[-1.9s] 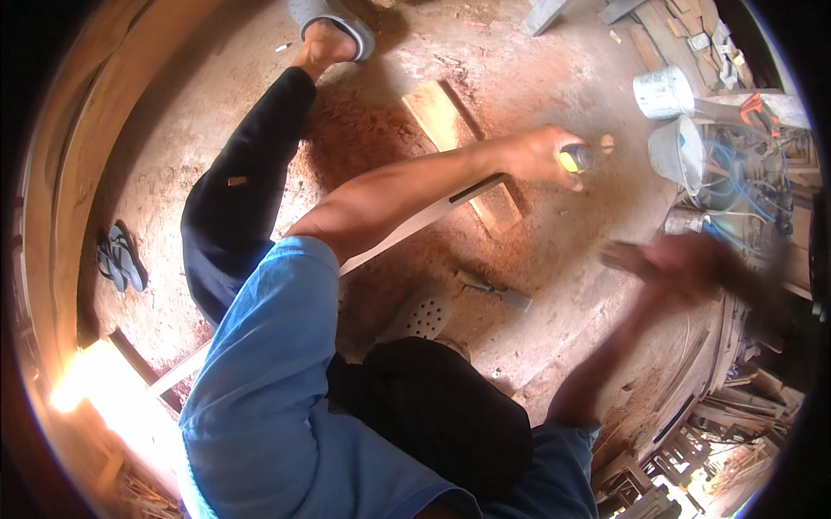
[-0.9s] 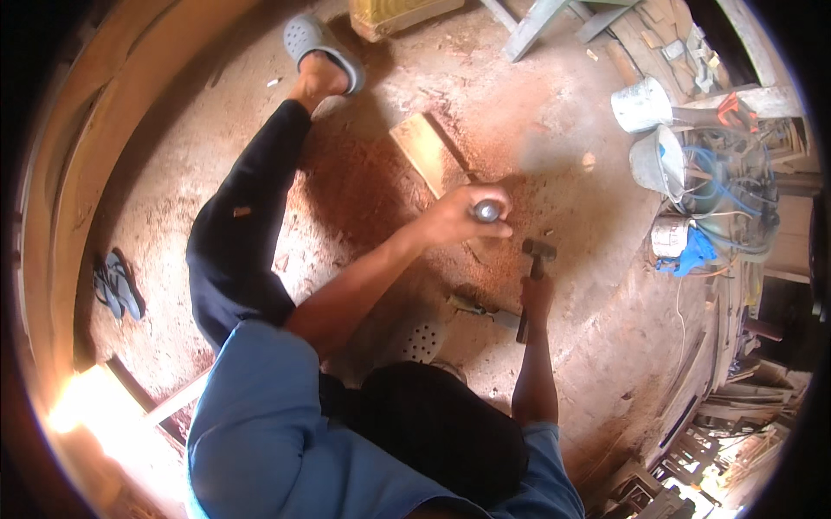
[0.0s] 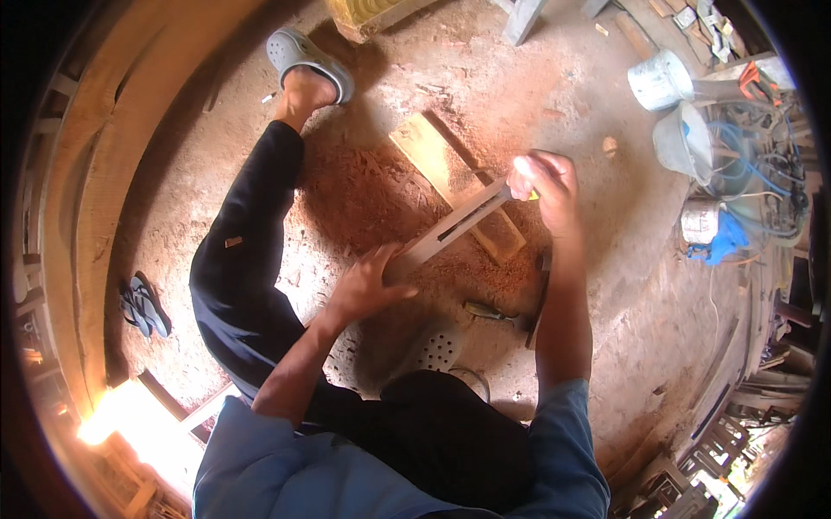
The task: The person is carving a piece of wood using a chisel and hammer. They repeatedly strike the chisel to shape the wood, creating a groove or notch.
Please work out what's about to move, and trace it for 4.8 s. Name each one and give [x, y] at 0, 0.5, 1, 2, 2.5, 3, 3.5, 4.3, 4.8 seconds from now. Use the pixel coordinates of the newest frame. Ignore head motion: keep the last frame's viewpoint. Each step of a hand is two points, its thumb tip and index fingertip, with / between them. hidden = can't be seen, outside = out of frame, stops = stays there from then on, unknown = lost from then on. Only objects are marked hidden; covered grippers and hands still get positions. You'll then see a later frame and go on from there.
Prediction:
chisel with yellow and black handle: [522, 189] [502, 206] hidden hidden [526, 172] [552, 160] [549, 162] [542, 172] [540, 172]
left hand: [419, 279]/[404, 236] [397, 287]/[386, 257] [397, 284]/[389, 256] [398, 281]/[391, 252] [401, 277]/[393, 247] stops
right hand: [525, 153]/[518, 173] [481, 190]/[482, 205] [502, 165]/[505, 191] [493, 173]/[504, 202] [557, 107]/[554, 132] [594, 101]/[585, 116] [599, 103]/[595, 115] [569, 119]/[570, 132] [581, 114]/[576, 120]

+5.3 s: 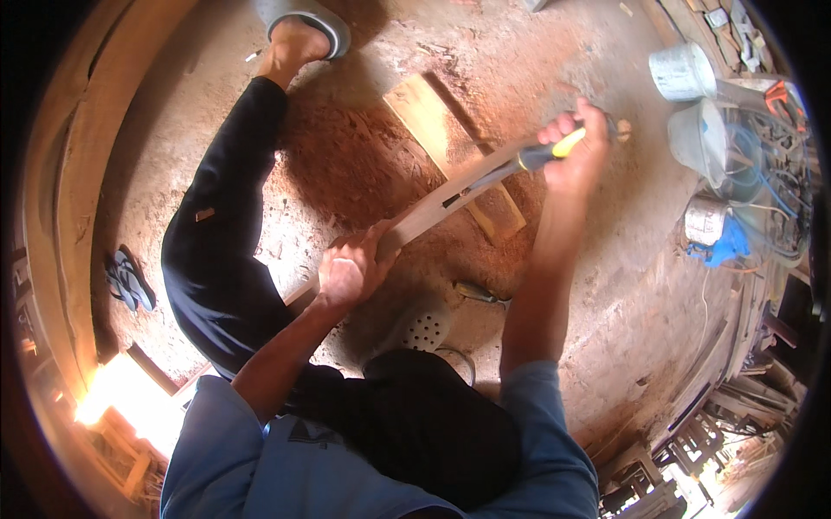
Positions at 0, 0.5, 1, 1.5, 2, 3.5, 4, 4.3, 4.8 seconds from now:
chisel with yellow and black handle: [535, 157] [596, 182] [583, 176] [555, 160] [529, 158] [530, 149] [540, 162] [562, 148] [540, 159]
right hand: [590, 104]/[587, 118] [691, 172]/[669, 170] [674, 167]/[646, 162] [610, 151]/[611, 151] [570, 123]/[570, 131] [561, 101]/[557, 111] [588, 121]/[583, 132] [608, 105]/[599, 113] [589, 112]/[583, 126]

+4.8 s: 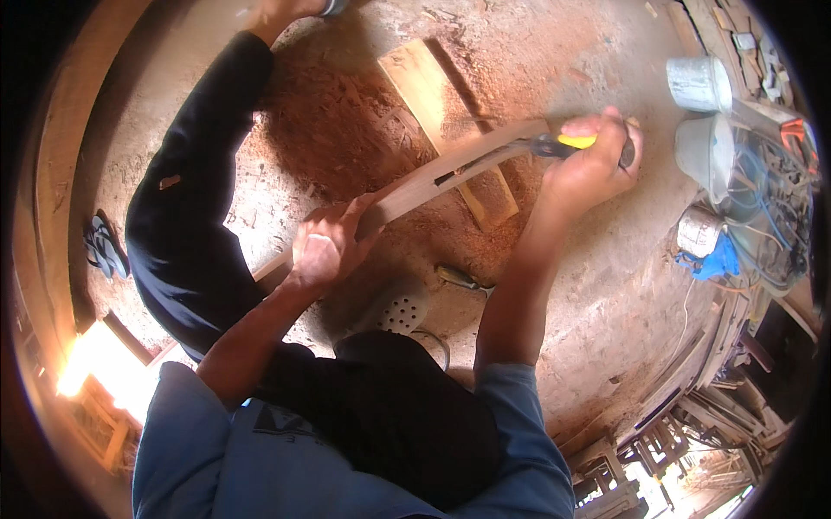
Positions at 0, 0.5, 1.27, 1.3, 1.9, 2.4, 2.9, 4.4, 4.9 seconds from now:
chisel with yellow and black handle: [548, 147] [541, 146] [556, 151] [564, 144] [552, 279] [536, 293] [541, 304] [515, 212] [537, 167]
long wooden plank with slot: [392, 204] [390, 204] [389, 209] [389, 202] [369, 191] [388, 201] [365, 173] [309, 231] [307, 221]
left hand: [374, 230]/[368, 197] [374, 229]/[368, 196] [377, 232]/[369, 197] [376, 231]/[367, 197] [361, 214]/[344, 189] [378, 252]/[377, 195] [353, 211]/[346, 163] [229, 288]/[219, 273] [206, 286]/[200, 273]
right hand: [611, 105]/[602, 119] [598, 104]/[590, 114] [618, 107]/[615, 117] [625, 105]/[621, 115] [595, 248]/[588, 259] [563, 259]/[555, 269] [567, 272]/[554, 282] [515, 142]/[518, 138] [527, 93]/[533, 93]

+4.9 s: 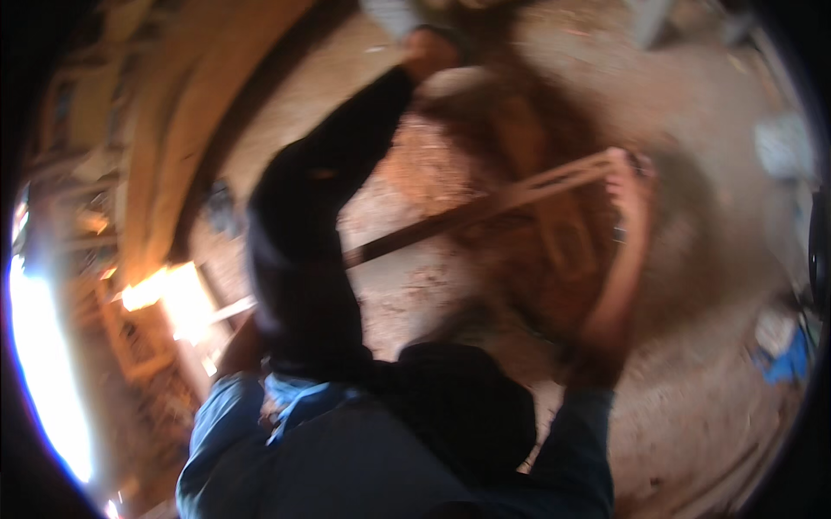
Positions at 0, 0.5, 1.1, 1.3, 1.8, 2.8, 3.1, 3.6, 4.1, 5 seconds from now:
chisel with yellow and black handle: [621, 228] [567, 279] [579, 316] [552, 330] [521, 314] [638, 186] [638, 210] [518, 353] [583, 221] [535, 235]
hammer with wooden handle: [613, 317] [613, 317] [613, 317] [613, 317] [613, 317] [603, 325] [604, 322] [603, 329] stops
long wooden plank with slot: [409, 236] [421, 257] [418, 263] stops
left hand: [307, 266]/[305, 254] [297, 267]/[296, 259] [289, 229]/[288, 221] [432, 327]/[439, 306] [454, 347]/[461, 325] [649, 215]/[644, 183] [647, 249]/[638, 224] [525, 377]/[539, 348] [601, 306]/[604, 246] [556, 300]/[580, 266]
right hand: [614, 152]/[625, 154] [560, 216]/[563, 213] [617, 260]/[609, 265] [609, 285]/[591, 281] [581, 298]/[566, 292] [586, 337]/[601, 340] [579, 330]/[595, 328] [554, 335]/[571, 329] [595, 338]/[603, 343] [590, 332]/[595, 342]

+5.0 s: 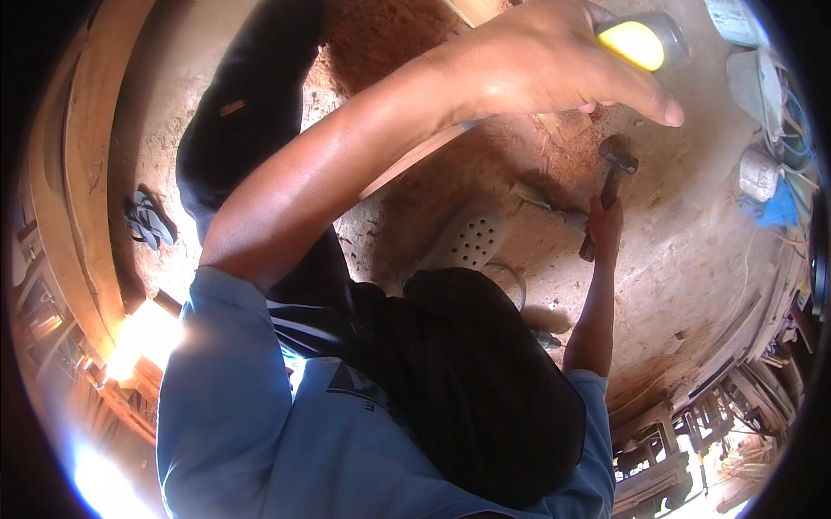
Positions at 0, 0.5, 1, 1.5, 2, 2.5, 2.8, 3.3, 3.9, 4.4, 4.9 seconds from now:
chisel with yellow and black handle: [617, 49] [562, 27] [545, 18] [479, 15] [462, 10] [474, 16] [497, 51] [521, 98] [511, 98] [498, 107] [542, 149]
hammer with wooden handle: [608, 192] [608, 191] [608, 192] [628, 186] [737, 183] [789, 232] hidden hidden hidden [621, 147] [540, 251]
left hand: [700, 118]/[666, 89] [637, 76]/[615, 63] [619, 57]/[610, 48] [560, 38]/[523, 32] [538, 22]/[515, 26] [543, 55]/[523, 59] [561, 101]/[532, 76] [545, 140]/[530, 112] [542, 154]/[549, 119] [543, 148]/[538, 105] [560, 205]/[570, 169]
right hand: [593, 195]/[599, 204] [593, 196]/[599, 204] [593, 196]/[598, 205] [615, 188]/[618, 184] [688, 197]/[696, 164] [775, 215]/[780, 140] unknown

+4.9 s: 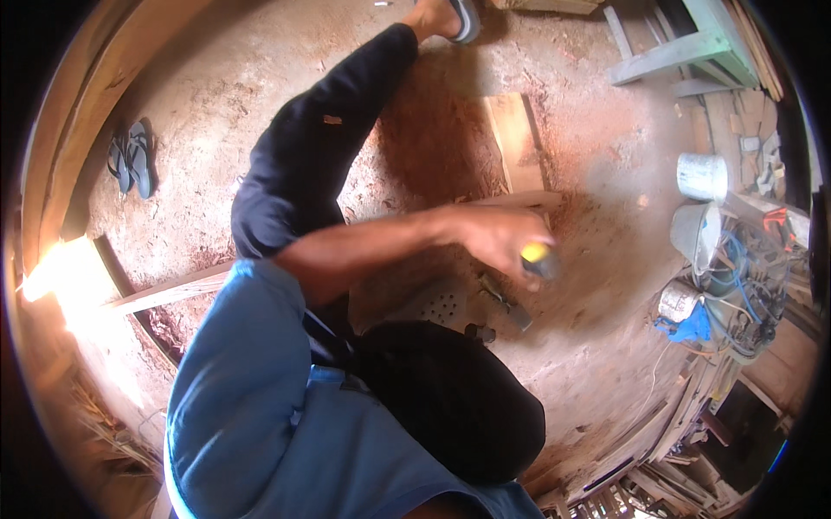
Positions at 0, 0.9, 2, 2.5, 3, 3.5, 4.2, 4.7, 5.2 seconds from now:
chisel with yellow and black handle: [534, 257] [524, 282] [515, 285] [518, 276] [516, 281] [514, 284] [511, 286] [512, 287] [515, 276]
hammer with wooden handle: [480, 332] [479, 354] [588, 385] [574, 356] [643, 431] [606, 417] [597, 414] [571, 386] [629, 433]
left hand: [537, 293]/[546, 273] [540, 326]/[558, 311] [534, 331]/[545, 315] [534, 312]/[543, 301] [537, 313]/[544, 303] [534, 325]/[537, 309] [530, 327]/[533, 316] [525, 327]/[533, 316] [534, 311]/[543, 303]
right hand: [474, 354]/[482, 353] [467, 365]/[471, 365] [564, 374]/[566, 377] [544, 353]/[555, 352] [646, 418]/[648, 419] [597, 398]/[604, 398] [582, 396]/[590, 398] [545, 372]/[551, 375] [592, 397]/[600, 382]

